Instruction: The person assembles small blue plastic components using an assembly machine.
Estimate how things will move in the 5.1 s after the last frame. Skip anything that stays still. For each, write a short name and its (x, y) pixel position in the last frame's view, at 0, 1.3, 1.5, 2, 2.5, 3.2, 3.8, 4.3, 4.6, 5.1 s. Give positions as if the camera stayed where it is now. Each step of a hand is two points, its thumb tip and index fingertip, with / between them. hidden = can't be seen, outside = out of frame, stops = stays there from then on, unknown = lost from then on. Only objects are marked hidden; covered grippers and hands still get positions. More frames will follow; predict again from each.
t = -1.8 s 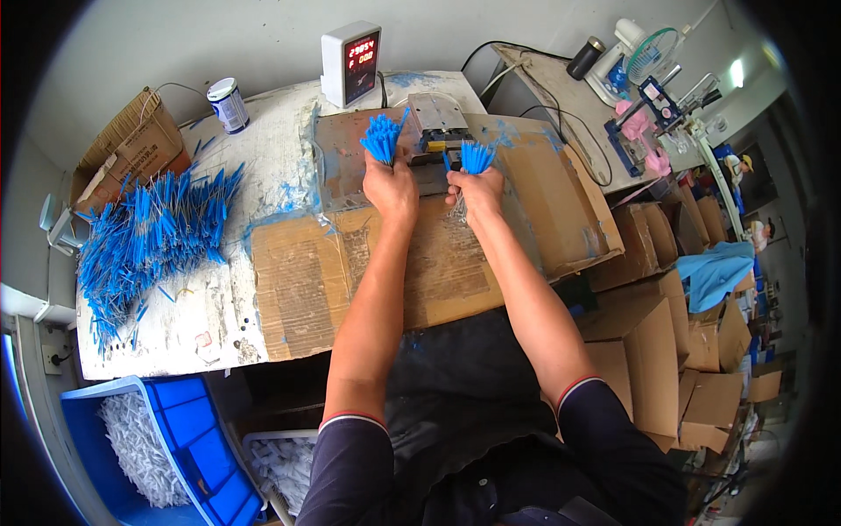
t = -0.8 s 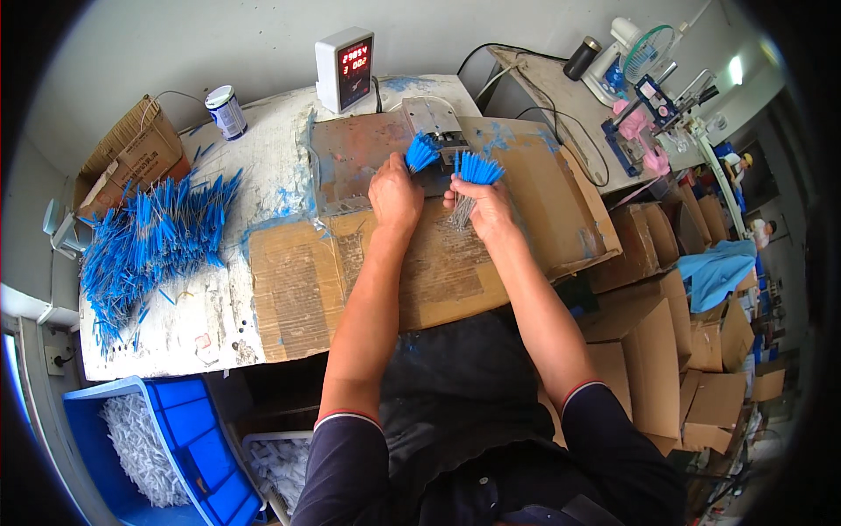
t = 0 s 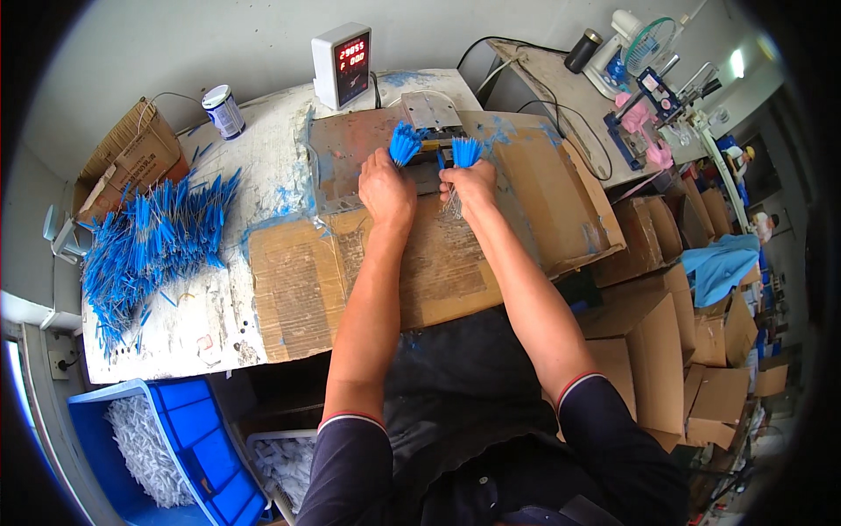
bundle of blue plastic pieces with wire tails: (403, 147) (422, 155) (407, 149) (404, 145) (405, 143) (393, 143) (414, 151) (419, 155) (400, 143) (358, 147)
bundle of blue plastic pieces with wire tails: (464, 162) (469, 172) (466, 174) (457, 179) (459, 183) (469, 172) (473, 174) (477, 177) (452, 179) (494, 178)
left hand: (395, 166)/(387, 156) (405, 175)/(405, 167) (399, 171)/(395, 164) (413, 156)/(407, 149) (422, 154)/(414, 143) (397, 160)/(385, 150) (403, 168)/(396, 160) (402, 171)/(398, 162) (415, 157)/(410, 157) (386, 147)/(386, 147)
right hand: (440, 170)/(449, 169) (447, 178)/(456, 180) (446, 183)/(454, 181) (439, 190)/(445, 183) (443, 189)/(446, 182) (448, 177)/(453, 171) (450, 175)/(455, 172) (456, 178)/(461, 174) (435, 182)/(438, 177) (472, 170)/(476, 172)

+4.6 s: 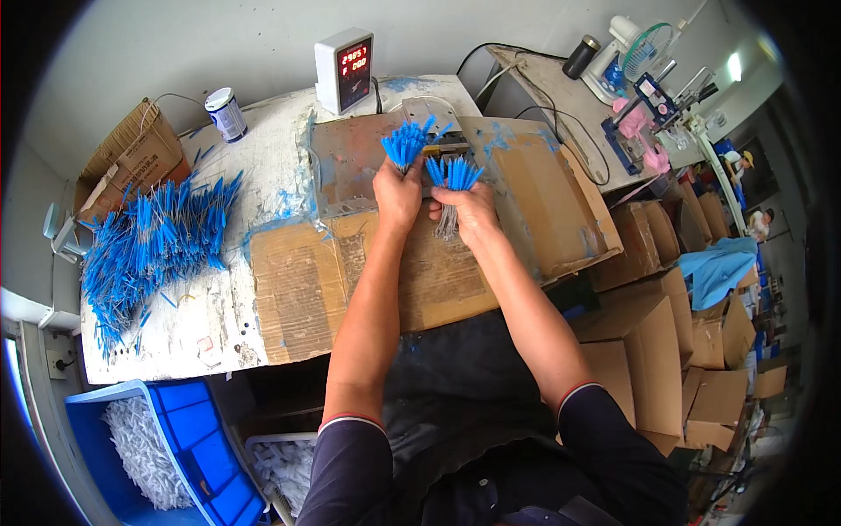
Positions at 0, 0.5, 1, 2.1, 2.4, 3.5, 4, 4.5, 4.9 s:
bundle of blue plastic pieces with wire tails: (405, 147) (363, 150) (390, 147) (391, 145) (408, 149) (411, 148) (410, 147) (410, 147) (422, 154)
bundle of blue plastic pieces with wire tails: (455, 183) (496, 182) (459, 178) (471, 167) (476, 172) (468, 174) (469, 171) (469, 170) (467, 177)
left hand: (419, 161)/(414, 161) (390, 151)/(390, 150) (408, 155)/(410, 156) (396, 158)/(385, 156) (406, 164)/(394, 161) (400, 169)/(394, 164) (402, 167)/(395, 160) (402, 169)/(395, 161) (409, 174)/(403, 166)
right hand: (439, 186)/(442, 181) (475, 174)/(479, 177) (436, 188)/(443, 183) (449, 177)/(458, 177) (458, 177)/(462, 175) (449, 177)/(451, 179) stops

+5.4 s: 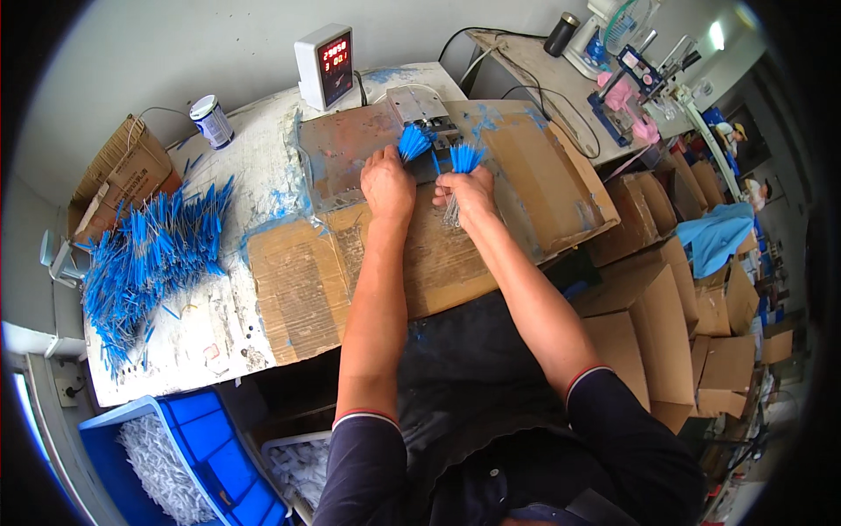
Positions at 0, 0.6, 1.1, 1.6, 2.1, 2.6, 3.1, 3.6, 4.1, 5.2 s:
bundle of blue plastic pieces with wire tails: (413, 146) (394, 140) (410, 141) (413, 142) (399, 137) (398, 136) (402, 139) (406, 143) (398, 142) (409, 141)
bundle of blue plastic pieces with wire tails: (464, 167) (455, 148) (460, 151) (462, 156) stops

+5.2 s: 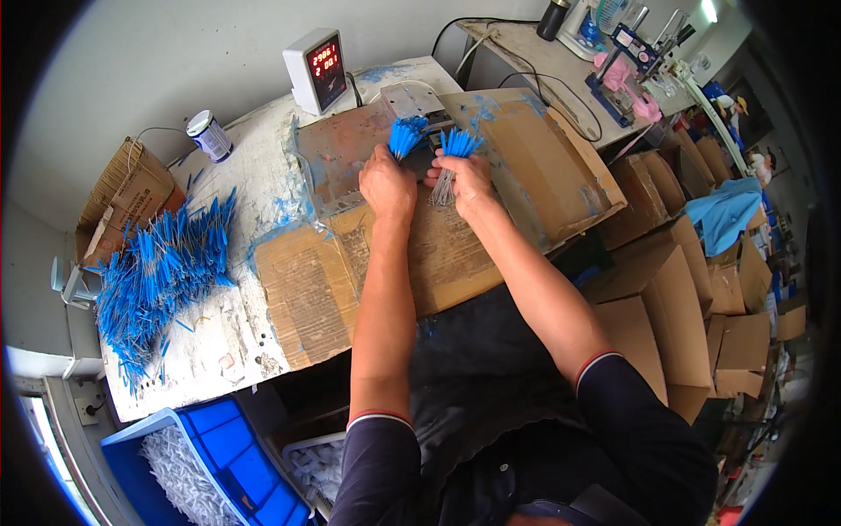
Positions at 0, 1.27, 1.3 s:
bundle of blue plastic pieces with wire tails: (405, 139) (336, 148) (336, 148)
bundle of blue plastic pieces with wire tails: (456, 153) (478, 154) (484, 154)
left hand: (399, 159)/(388, 156) (367, 143)/(365, 144) (363, 145)/(362, 145)
right hand: (440, 156)/(441, 153) (449, 150)/(450, 155) (457, 148)/(458, 154)

